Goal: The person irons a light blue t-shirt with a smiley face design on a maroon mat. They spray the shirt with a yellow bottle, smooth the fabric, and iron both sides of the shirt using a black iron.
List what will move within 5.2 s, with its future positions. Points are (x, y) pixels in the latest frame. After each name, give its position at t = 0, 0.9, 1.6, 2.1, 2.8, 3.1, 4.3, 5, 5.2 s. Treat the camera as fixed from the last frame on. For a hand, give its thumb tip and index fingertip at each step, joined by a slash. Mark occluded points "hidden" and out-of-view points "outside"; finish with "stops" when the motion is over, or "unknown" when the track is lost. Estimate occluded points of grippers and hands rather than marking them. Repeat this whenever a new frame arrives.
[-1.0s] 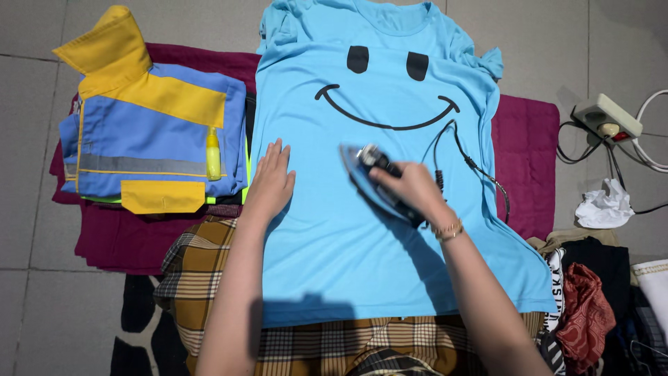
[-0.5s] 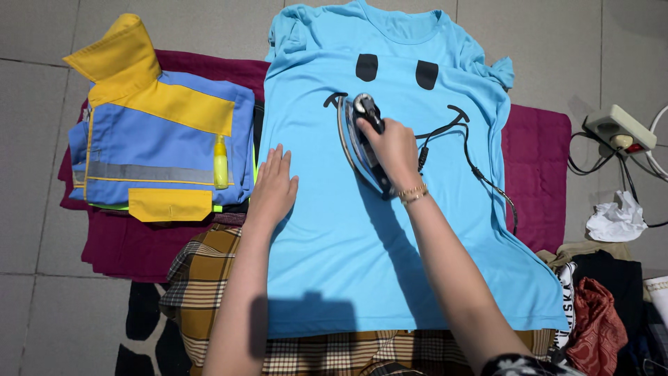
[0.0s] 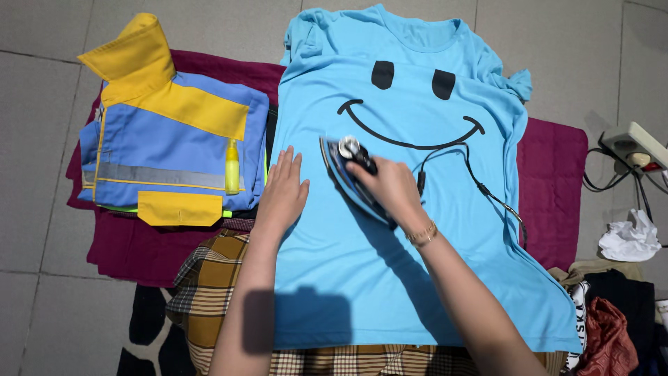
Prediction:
black iron: (358, 180) (379, 141) (408, 160) (391, 224) (400, 236) (422, 211) (433, 190) (421, 185) (420, 151)
left hand: (305, 182)/(297, 155) (305, 186)/(298, 157) (306, 188)/(299, 160) (308, 190)/(302, 162) (316, 205)/(313, 179) (327, 212)/(323, 183) (353, 206)/(343, 175) stops
right hand: (349, 167)/(370, 175) (373, 117)/(396, 136) (405, 138)/(425, 159) (384, 226)/(400, 223) (396, 240)/(410, 233) (421, 191)/(436, 210) (432, 174)/(453, 186) (417, 169)/(437, 183) (417, 127)/(431, 149)

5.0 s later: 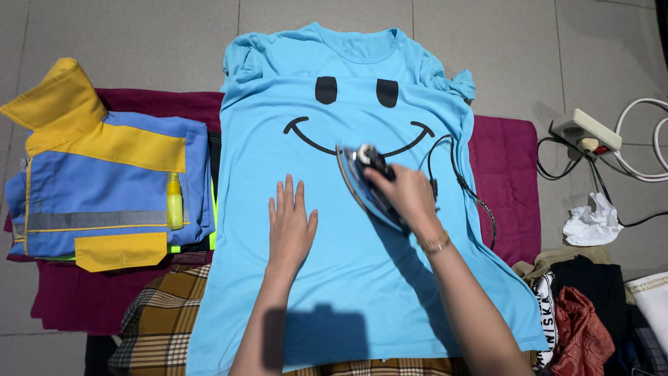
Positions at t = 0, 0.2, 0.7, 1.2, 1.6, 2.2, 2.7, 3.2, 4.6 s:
black iron: (373, 187) (368, 154) (377, 193) (380, 208) (407, 206) (409, 214) (417, 215) (455, 183) (420, 138)
left hand: (314, 212)/(299, 184) (313, 213)/(298, 185) (315, 213)/(300, 184) (313, 215)/(299, 187) (315, 219)/(303, 190) (317, 223)/(307, 194) (324, 226)/(315, 194) (358, 230)/(351, 198) (366, 221)/(357, 190)
right hand: (365, 172)/(389, 183) (360, 131)/(380, 151) (370, 181)/(395, 190) (372, 203)/(391, 207) (401, 190)/(423, 200) (405, 203)/(424, 211) (412, 207)/(428, 212) (454, 162)/(467, 177) (416, 119)/(432, 138)

